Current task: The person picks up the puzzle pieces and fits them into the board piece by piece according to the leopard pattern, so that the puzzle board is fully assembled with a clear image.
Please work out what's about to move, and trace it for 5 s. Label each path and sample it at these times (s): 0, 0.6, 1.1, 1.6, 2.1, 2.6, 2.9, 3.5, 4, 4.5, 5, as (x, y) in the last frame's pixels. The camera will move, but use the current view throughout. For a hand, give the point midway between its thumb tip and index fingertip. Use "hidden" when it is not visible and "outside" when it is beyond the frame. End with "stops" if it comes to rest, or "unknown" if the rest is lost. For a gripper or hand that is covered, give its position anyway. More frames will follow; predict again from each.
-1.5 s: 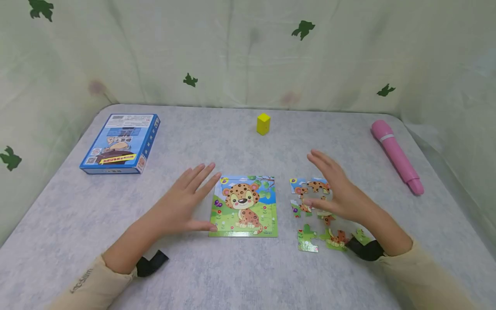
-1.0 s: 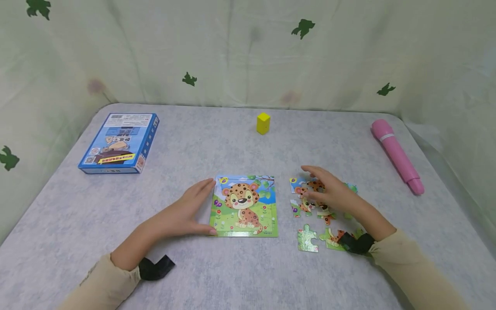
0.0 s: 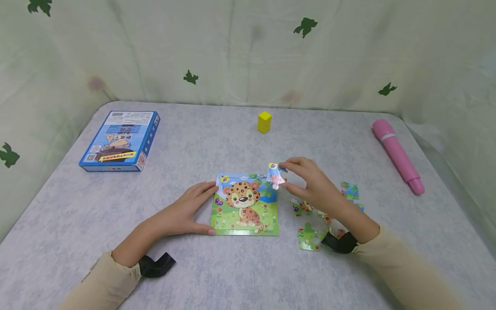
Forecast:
puzzle piece with yellow logo and sky: (275, 175) (235, 184) (229, 182) stops
puzzle piece with leopard forehead: (320, 184) (320, 184) (320, 184) (320, 184) (320, 184) (320, 184) (320, 184) (320, 183) (315, 175) (262, 173) (246, 186)
right hand: (274, 176) (230, 188) (226, 187) (223, 185) (246, 172) (311, 171) (315, 174) (317, 184) (313, 179) (259, 178) (243, 186)

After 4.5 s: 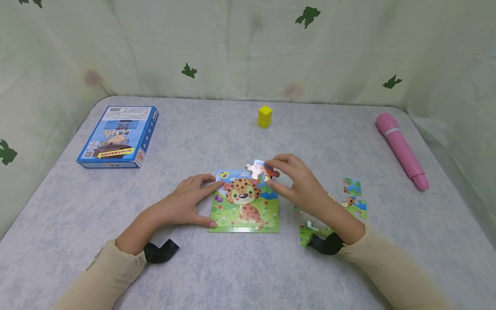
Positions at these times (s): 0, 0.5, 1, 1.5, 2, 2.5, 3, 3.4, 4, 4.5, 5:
puzzle piece with leopard forehead: (263, 171) (246, 183) stops
puzzle piece with leaves and sky: (353, 187) (353, 187) (353, 187) (353, 187) (353, 187) (353, 187) (353, 186) (354, 185) (337, 173) (269, 182) (264, 180)
left hand: (214, 202) (216, 201) (223, 200) (226, 200) (226, 200) (225, 200) (226, 200) (226, 200) (228, 194) (233, 194) (247, 198)
right hand: (259, 175) (244, 182) (240, 182) (241, 183) (298, 168) (342, 174) (348, 183) (348, 186) (333, 176) (267, 183) (258, 183)

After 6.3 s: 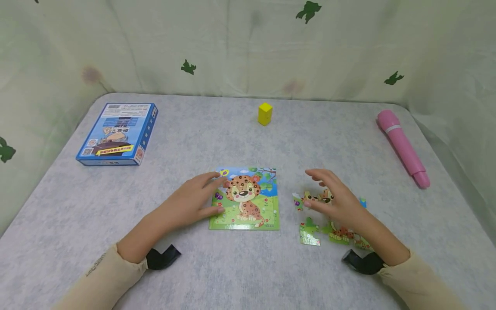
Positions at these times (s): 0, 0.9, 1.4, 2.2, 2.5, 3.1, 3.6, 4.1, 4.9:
puzzle piece with purple flower: (301, 201) (304, 200) (303, 195) (236, 195) (226, 194) stops
right hand: (298, 187) (298, 200) (297, 196) (232, 196) (224, 196) (222, 196) (274, 187) (314, 194) (324, 201)

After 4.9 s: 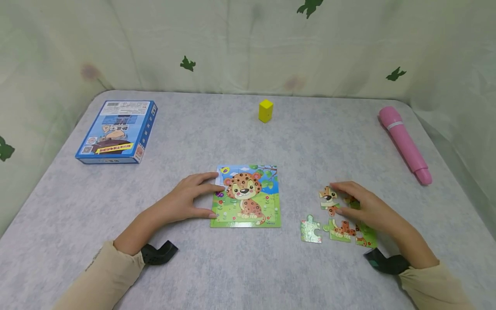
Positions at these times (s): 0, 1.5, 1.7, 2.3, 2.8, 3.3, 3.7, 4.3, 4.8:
puzzle piece with leopard nose: (329, 199) (246, 194) stops
right hand: (325, 198) (245, 194) (242, 193) (239, 194) (269, 187) (348, 191) (352, 195) (344, 202) (340, 202)

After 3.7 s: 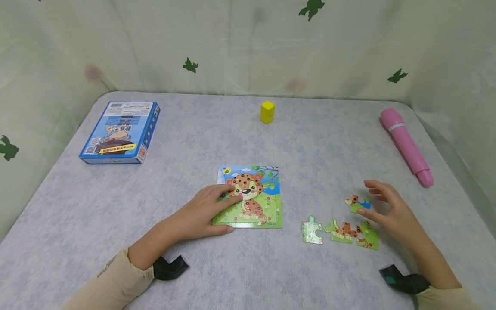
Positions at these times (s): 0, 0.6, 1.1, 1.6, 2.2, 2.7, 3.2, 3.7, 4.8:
puzzle piece with leopard eye and blue patch: (360, 203) (359, 204) (355, 204) (309, 195) (263, 191) (263, 193) (266, 195) (272, 197) (272, 197)
right hand: (353, 196) (345, 203) (341, 203) (297, 195) (257, 197) (249, 194) (256, 195) (294, 213) (302, 229)

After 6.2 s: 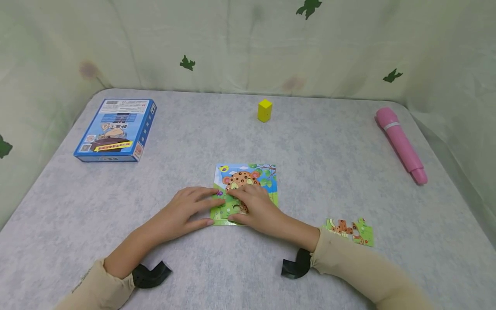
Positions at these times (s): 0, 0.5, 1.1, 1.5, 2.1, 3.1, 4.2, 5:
puzzle piece with leopard paws: (340, 227) (340, 227) (340, 227) (340, 227) hidden (339, 229) (288, 216) (245, 211)
right hand: (220, 206) (218, 207) (218, 206) (221, 205) (304, 203) (326, 225) (274, 215) (233, 211)

